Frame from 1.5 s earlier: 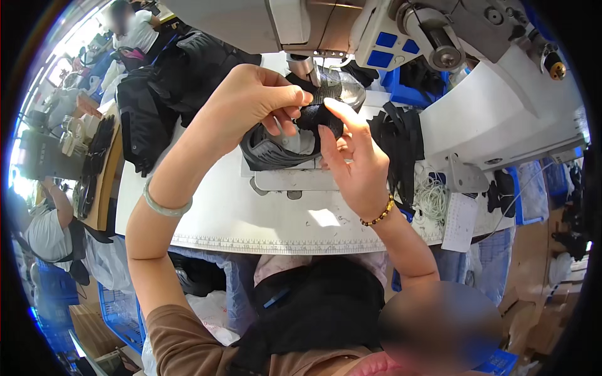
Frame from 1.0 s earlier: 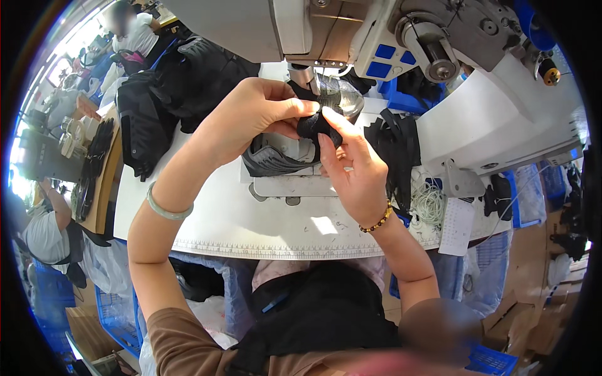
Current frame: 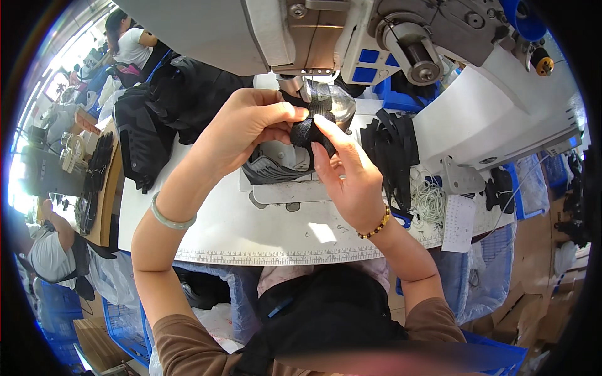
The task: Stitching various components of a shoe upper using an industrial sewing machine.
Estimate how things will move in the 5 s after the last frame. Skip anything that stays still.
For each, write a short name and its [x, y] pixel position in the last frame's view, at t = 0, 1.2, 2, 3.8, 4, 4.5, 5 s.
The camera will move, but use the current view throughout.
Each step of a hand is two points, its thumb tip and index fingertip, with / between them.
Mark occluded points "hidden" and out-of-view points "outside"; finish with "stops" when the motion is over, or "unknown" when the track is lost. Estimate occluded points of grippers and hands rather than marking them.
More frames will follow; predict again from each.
black shoe upper: [287, 155] [291, 148] [294, 151] [218, 186] [220, 192] [225, 186] [232, 182]
black webbing strip: [313, 117] [318, 109] [326, 123] [241, 197] [261, 177] [240, 208] [248, 227]
left hand: [299, 105]/[301, 116] [290, 96]/[295, 101] [283, 95]/[277, 103] [228, 201]/[237, 190] [247, 200]/[258, 197] [221, 232]/[250, 239] [243, 219]/[258, 219]
right hand: [316, 154]/[321, 120] [320, 145]/[332, 114] [322, 151]/[343, 135] [263, 204]/[241, 209] [256, 206]/[237, 186] [254, 204]/[244, 197] [259, 213]/[251, 208]

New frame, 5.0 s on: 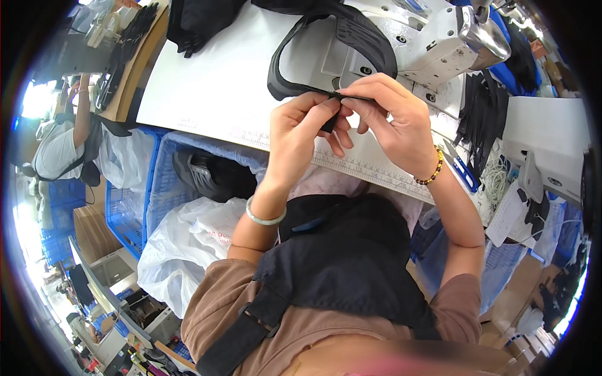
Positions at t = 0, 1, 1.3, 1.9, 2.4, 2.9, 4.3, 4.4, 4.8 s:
black shoe upper: [329, 55] [330, 60] [325, 68] [191, 26] outside stops
black webbing strip: [331, 115] [348, 106] [335, 142] [181, 77] hidden hidden hidden hidden hidden
black shoe upper: hidden hidden hidden hidden hidden outside [427, 29] stops
left hand: [328, 102]/[345, 110] [347, 104]/[360, 102] [251, 75]/[297, 76] [156, 33]/[160, 29] outside outside outside [411, 45]/[413, 34] [377, 63]/[399, 63]
right hand: [355, 101]/[347, 92] [370, 77]/[356, 74] [344, 121]/[334, 114] [193, 91]/[191, 83] [196, 76]/[196, 70] [339, 129]/[332, 120] [451, 72]/[447, 75] [457, 104]/[460, 102] [480, 142]/[484, 141]

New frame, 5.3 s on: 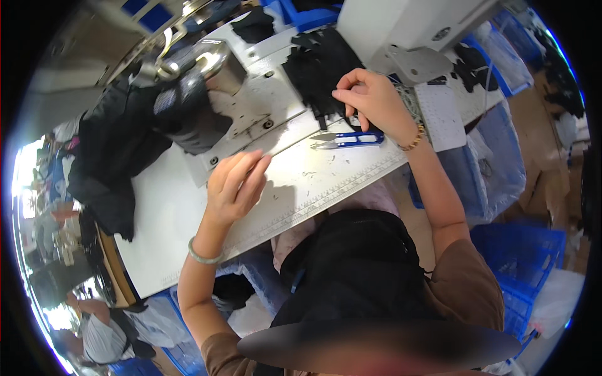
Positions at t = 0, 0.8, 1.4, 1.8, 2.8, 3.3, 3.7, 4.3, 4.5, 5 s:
black shoe upper: [190, 113] [190, 113] [190, 113] [190, 113] [195, 116] [207, 127] [208, 128] [206, 129] [209, 124] [214, 128]
black webbing strip: [346, 105] [243, 140] [245, 143] [251, 137] [143, 116] [191, 79] [197, 76] [199, 77] [199, 73] [208, 83]
left hand: [256, 166]/[266, 155] [240, 141]/[235, 127] [238, 142]/[239, 137] [248, 141]/[249, 137] [134, 136]/[141, 132] [174, 93]/[184, 97] [180, 86]/[187, 98] [182, 84]/[185, 94] [182, 82]/[188, 92] [188, 91]/[188, 106]
right hand: [338, 97]/[342, 93] [248, 138]/[246, 130] [249, 135]/[248, 124] [260, 131]/[252, 109] [210, 103]/[229, 93] [222, 109]/[211, 77] [227, 113]/[208, 79] [226, 107]/[209, 78] [227, 111]/[232, 78] [234, 113]/[226, 90]

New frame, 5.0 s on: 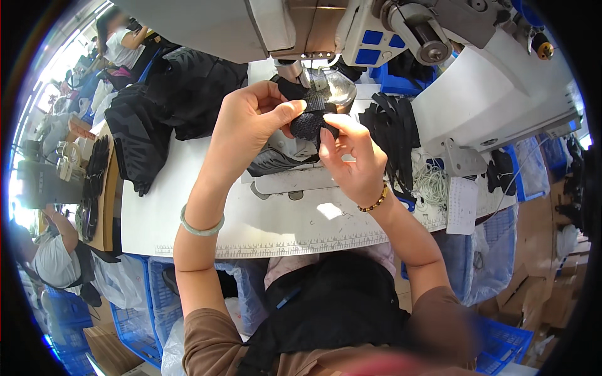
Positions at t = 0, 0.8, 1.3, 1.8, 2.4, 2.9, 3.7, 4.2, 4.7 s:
black webbing strip: [316, 105] [313, 105] [311, 106] [313, 104] [312, 102] [309, 104] [326, 100] [325, 113] [338, 122]
left hand: [300, 102]/[290, 114] [299, 100]/[292, 111] [300, 101]/[291, 111] [300, 100]/[293, 111] [299, 97]/[294, 106] [292, 87]/[296, 92] [287, 74]/[289, 86] [283, 86]/[290, 91] [286, 80]/[289, 90]
right hand: [321, 139]/[327, 119] [322, 135]/[322, 113] [321, 135]/[322, 112] [323, 137]/[318, 114] [323, 138]/[317, 111] [314, 136]/[317, 101] [327, 123]/[346, 107] [330, 140]/[350, 131] [344, 136]/[357, 123]

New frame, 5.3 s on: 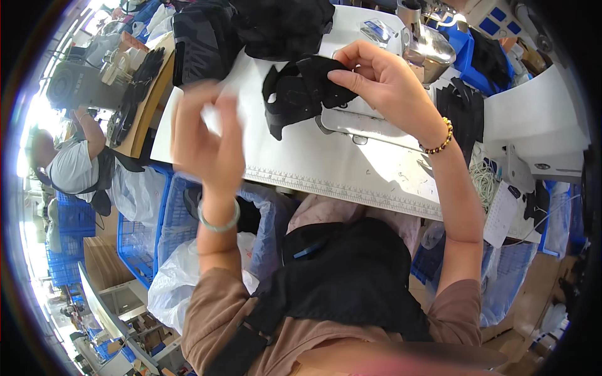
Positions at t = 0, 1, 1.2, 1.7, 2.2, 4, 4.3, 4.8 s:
black shoe upper: [306, 91] [290, 99] [289, 99] [249, 118] [200, 60] [197, 53] stops
black webbing strip: hidden [314, 123] [313, 123] [254, 174] [190, 112] hidden hidden hidden
black shoe upper: hidden hidden hidden hidden hidden [280, 3] outside outside
left hand: [228, 96]/[226, 92] [298, 119]/[307, 110] [299, 116]/[307, 110] [196, 121]/[204, 112] [168, 71]/[173, 68] outside outside outside
right hand: [334, 80]/[338, 69] [339, 139]/[317, 131] [334, 140]/[313, 134] [281, 184]/[270, 176] [198, 127]/[202, 122] [322, 145]/[318, 140] [321, 145]/[318, 140] [281, 63]/[279, 41]

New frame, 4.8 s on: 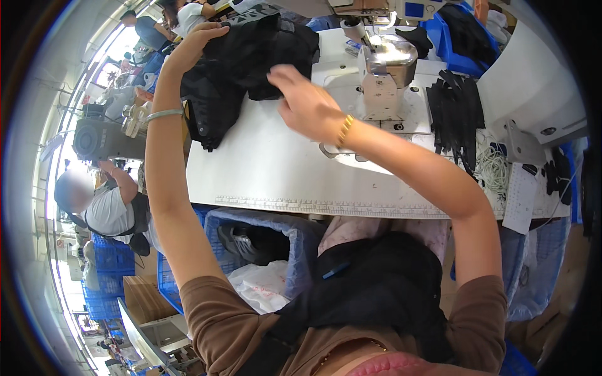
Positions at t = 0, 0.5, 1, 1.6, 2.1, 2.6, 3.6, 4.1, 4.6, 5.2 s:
black shoe upper: [249, 42] [225, 38] [121, 92] [358, 76] [375, 79] [365, 74] stops
black webbing strip: hidden hidden hidden hidden hidden hidden [408, 150] [408, 139] [396, 116] [392, 125]
left hand: [224, 28]/[227, 27] [202, 27]/[207, 21] [102, 84]/[100, 71] [342, 34]/[345, 38] [363, 35]/[368, 26] [359, 140]/[361, 135] [401, 139]/[398, 146] [391, 128]/[400, 117] [388, 115]/[391, 104] [386, 119]/[387, 117]
right hand: [284, 101]/[278, 82] [266, 53]/[250, 38] [271, 52]/[261, 32] [381, 86]/[381, 99] [386, 86]/[387, 88] [476, 149]/[481, 143] [416, 159]/[417, 153] [414, 137]/[410, 134] [403, 113]/[403, 103] [398, 116]/[399, 109]

